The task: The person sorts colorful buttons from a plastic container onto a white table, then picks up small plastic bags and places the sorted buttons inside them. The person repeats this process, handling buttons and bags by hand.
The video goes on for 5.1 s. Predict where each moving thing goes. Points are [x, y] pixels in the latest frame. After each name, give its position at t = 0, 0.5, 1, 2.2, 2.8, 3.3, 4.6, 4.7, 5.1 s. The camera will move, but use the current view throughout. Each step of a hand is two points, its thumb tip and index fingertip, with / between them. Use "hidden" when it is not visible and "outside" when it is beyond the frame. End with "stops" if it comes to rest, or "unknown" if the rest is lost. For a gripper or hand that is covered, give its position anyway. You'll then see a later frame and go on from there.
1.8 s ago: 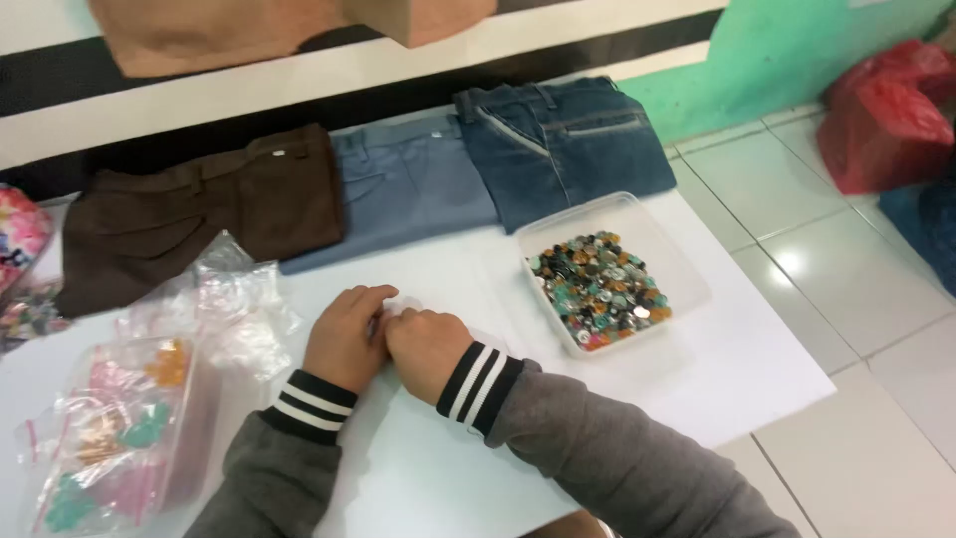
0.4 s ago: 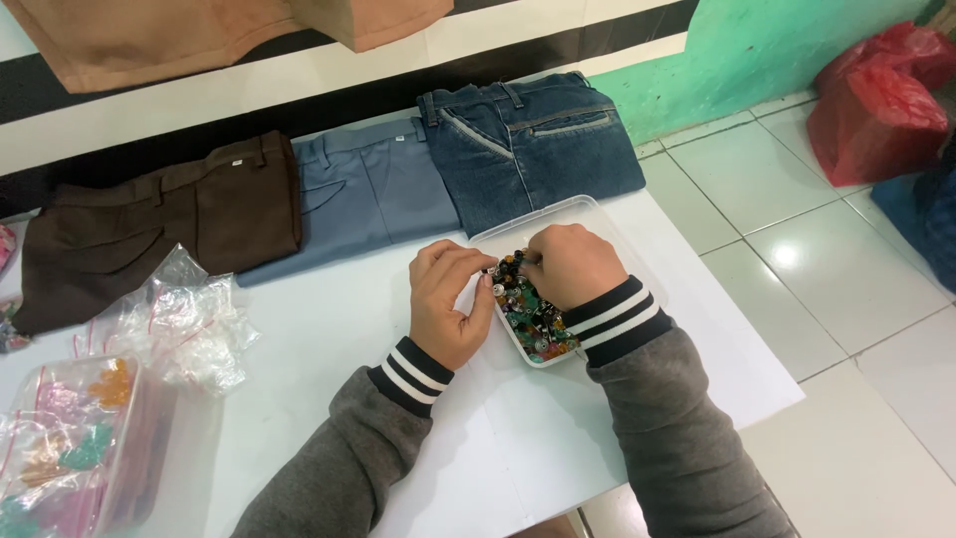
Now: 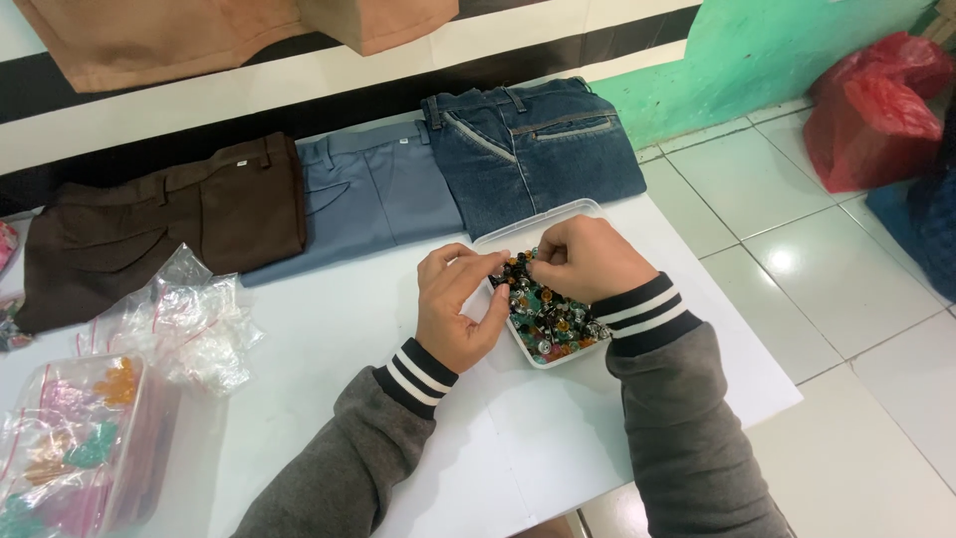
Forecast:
small teal button: hidden [515, 268] hidden hidden hidden hidden [496, 266] [488, 270] [451, 294]
small teal button: hidden hidden hidden hidden hidden hidden [506, 268] [496, 271] [462, 291]
left hand: [504, 285]/[510, 256] [512, 284]/[514, 263] [503, 293]/[511, 244] [495, 273]/[498, 252] [494, 271]/[501, 263] [496, 274]/[505, 263] [489, 274]/[498, 262] [487, 277]/[494, 256] [454, 304]/[456, 288]
right hand: [536, 267]/[543, 270] [516, 269]/[523, 284] [538, 278]/[540, 279] [529, 287]/[525, 280] [542, 286]/[540, 280] [546, 264]/[539, 262] [509, 269]/[501, 265] [506, 274]/[493, 266] [471, 303]/[452, 284]

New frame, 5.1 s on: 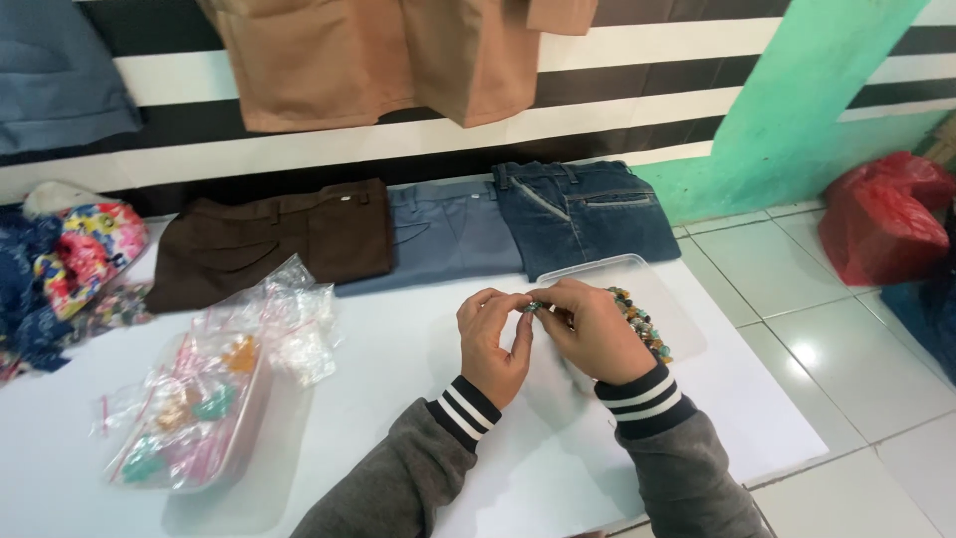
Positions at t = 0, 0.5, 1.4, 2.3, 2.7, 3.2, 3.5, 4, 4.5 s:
small teal button: [527, 305] [431, 322] [415, 334] [413, 336] [415, 334] hidden hidden hidden [414, 333]
small teal button: [535, 305] [440, 321] [436, 335] [423, 332] [426, 334] hidden hidden hidden [426, 328]
left hand: [528, 314]/[532, 300] [427, 329]/[433, 321] [413, 339]/[417, 331] [413, 341]/[415, 334] [413, 343]/[414, 331] [451, 347]/[441, 291] [502, 386]/[470, 301] [504, 354]/[512, 328] [586, 298]/[592, 294]
right hand: [541, 315]/[527, 299] [447, 325]/[436, 316] [439, 341]/[432, 332] [433, 333]/[427, 330] [434, 326]/[429, 325] [461, 291]/[433, 284] [532, 284]/[441, 284] [609, 345]/[603, 326] [610, 308]/[598, 306]

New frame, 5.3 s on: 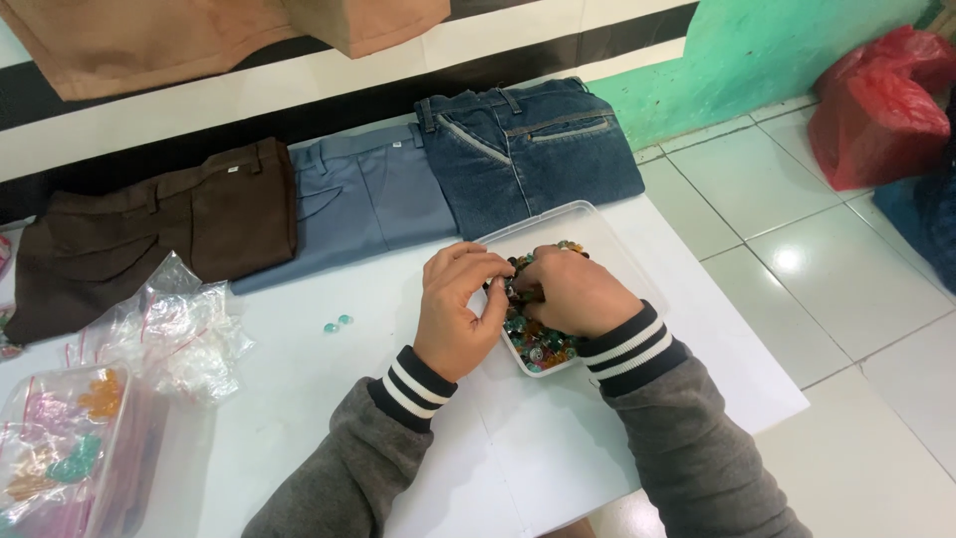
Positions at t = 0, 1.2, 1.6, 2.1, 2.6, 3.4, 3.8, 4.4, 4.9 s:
small teal button: hidden [503, 275] [495, 286] [486, 294] [439, 301] [329, 347] [321, 347] [327, 338] [328, 339]
small teal button: hidden hidden hidden hidden [438, 301] [350, 334] [339, 339] [336, 334] [345, 330]
left hand: [498, 280]/[514, 275] [506, 283]/[509, 271] [500, 294]/[496, 280] [488, 305]/[489, 287] [445, 308]/[438, 297] [331, 359]/[328, 345] [322, 356]/[317, 336] [322, 350]/[318, 333] [321, 350]/[306, 355]
right hand: [531, 303]/[522, 291] [507, 272]/[495, 278] [549, 296]/[539, 282] [541, 284]/[539, 272] [433, 293]/[433, 288] [355, 342]/[350, 327] [350, 344]/[343, 332] [342, 344]/[334, 325] [363, 352]/[363, 304]

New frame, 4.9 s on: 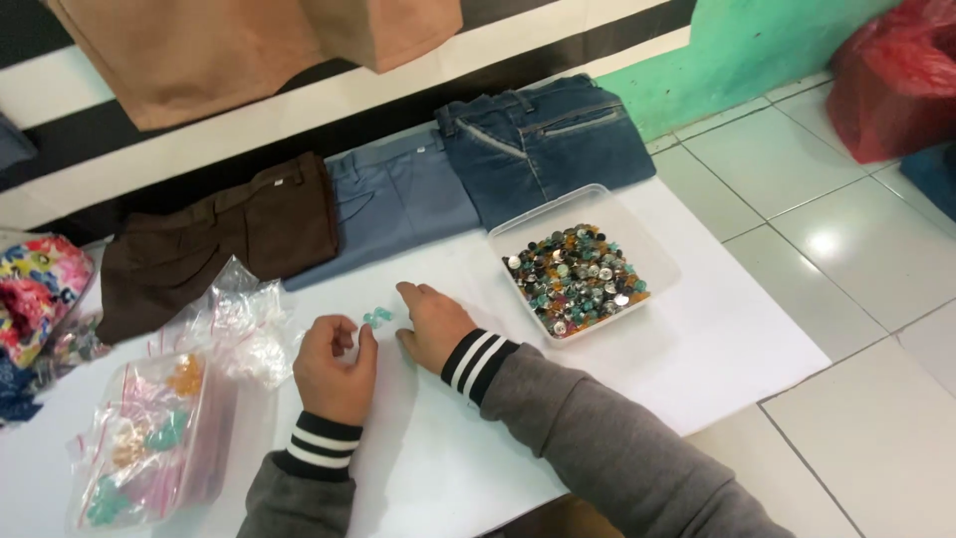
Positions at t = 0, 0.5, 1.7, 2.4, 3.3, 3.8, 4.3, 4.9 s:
small teal button: hidden hidden hidden hidden [548, 246] [542, 252] [543, 251] [531, 257]
small teal button: hidden hidden hidden hidden hidden hidden [561, 252] [540, 253]
left hand: [367, 328]/[355, 332] [450, 355]/[444, 371] [507, 254]/[536, 242] [508, 257]/[531, 247] [553, 260]/[545, 242] [542, 258]/[544, 243] [540, 259]/[544, 245] [530, 265]/[532, 252]
right hand: [403, 331]/[401, 288] [457, 390]/[467, 379] [567, 262]/[556, 248] [543, 282]/[534, 267] [545, 243]/[546, 247] [581, 303]/[571, 279] [576, 259]/[565, 244] [548, 264]/[538, 247]

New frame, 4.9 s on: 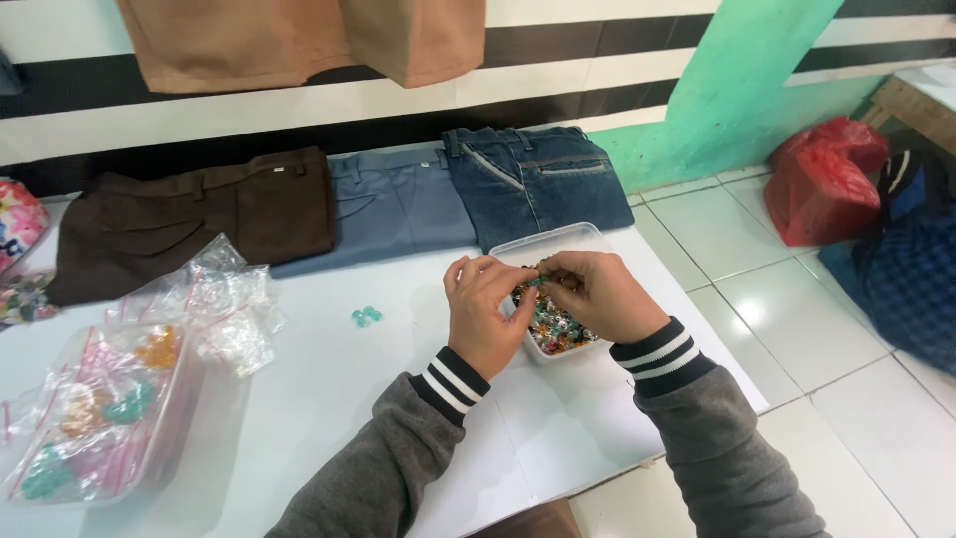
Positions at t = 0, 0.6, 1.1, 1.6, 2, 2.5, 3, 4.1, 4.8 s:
small teal button: [533, 281] [414, 310] [364, 339] [363, 340] [356, 338] [364, 339] stops
small teal button: [542, 278] [425, 308] [382, 330] [374, 335] stops
left hand: [532, 288]/[536, 276] [418, 321]/[414, 308] [363, 351]/[365, 343] [361, 349]/[362, 339] [346, 343]/[352, 324] [344, 335]/[345, 320] [349, 335]/[350, 323] [339, 348]/[354, 350] [481, 333]/[504, 317]
right hand: [548, 289]/[539, 273] [424, 317]/[410, 305] [389, 334]/[383, 329] [386, 339]/[379, 332] [390, 320]/[379, 313] [388, 319]/[379, 308] [390, 323]/[380, 312] [391, 347]/[383, 333] [521, 319]/[510, 304]

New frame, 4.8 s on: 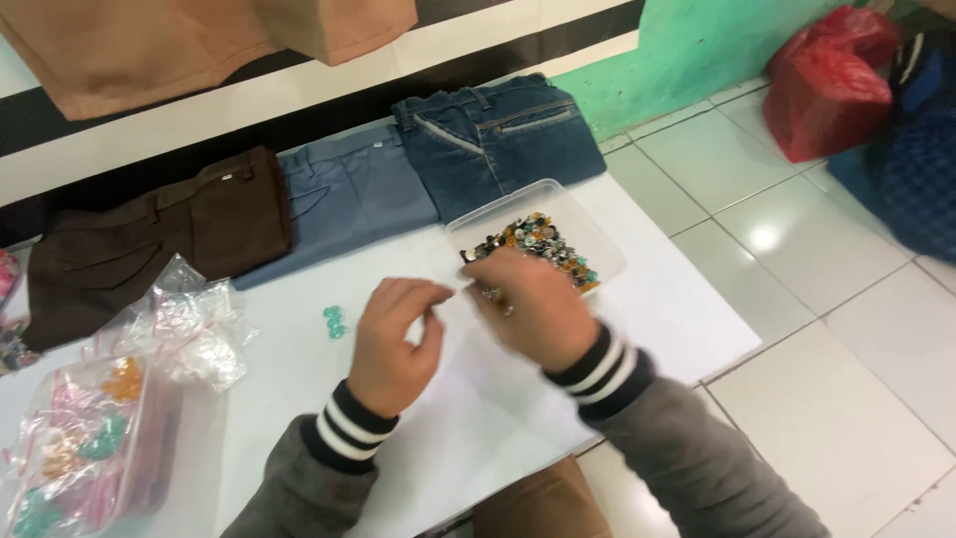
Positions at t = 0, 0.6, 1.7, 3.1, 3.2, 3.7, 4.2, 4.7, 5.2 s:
left hand: [431, 314]/[451, 295] [543, 265]/[537, 274] [514, 273]/[514, 253] [516, 265]/[518, 257] [515, 267]/[518, 259] [518, 259]/[516, 241] [490, 255]/[489, 246] stops
right hand: [474, 293]/[461, 278] [594, 266]/[585, 252] [518, 256]/[509, 242] [549, 275]/[540, 268] [549, 273]/[539, 264] [519, 252]/[519, 241] [493, 281]/[492, 259] [536, 262]/[524, 252] [533, 262]/[525, 258]

